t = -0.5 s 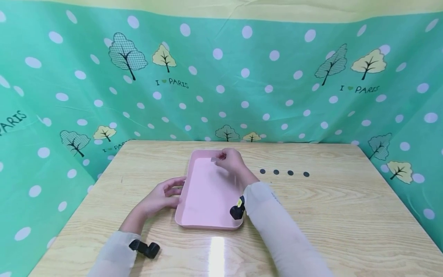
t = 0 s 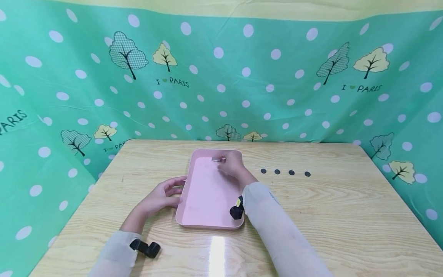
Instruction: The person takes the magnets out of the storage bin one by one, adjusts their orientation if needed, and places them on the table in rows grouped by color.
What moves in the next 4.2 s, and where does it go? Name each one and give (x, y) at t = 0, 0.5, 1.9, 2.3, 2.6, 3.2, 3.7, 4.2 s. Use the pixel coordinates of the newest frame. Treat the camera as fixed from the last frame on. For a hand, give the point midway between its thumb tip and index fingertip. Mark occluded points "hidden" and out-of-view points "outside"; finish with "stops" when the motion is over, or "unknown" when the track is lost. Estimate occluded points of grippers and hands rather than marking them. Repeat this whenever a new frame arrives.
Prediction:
rectangular silver magnet: (216, 159) (215, 161) (213, 169) (212, 164) (213, 162) (219, 166) (225, 167) (232, 169)
right hand: (215, 164) (215, 166) (213, 170) (212, 167) (213, 165) (220, 168) (226, 170) (233, 171)

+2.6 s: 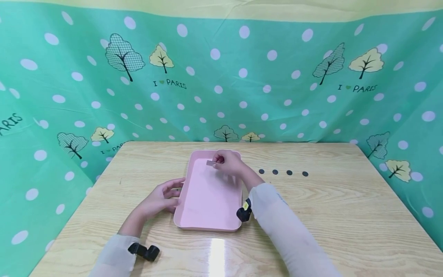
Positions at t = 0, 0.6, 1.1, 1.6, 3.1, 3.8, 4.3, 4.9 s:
rectangular silver magnet: (211, 163) (216, 167) (223, 168) (229, 170) (264, 178) (280, 186) (289, 195) (291, 195)
right hand: (211, 166) (217, 169) (224, 171) (231, 172) (266, 180) (282, 187) (291, 194) (292, 198)

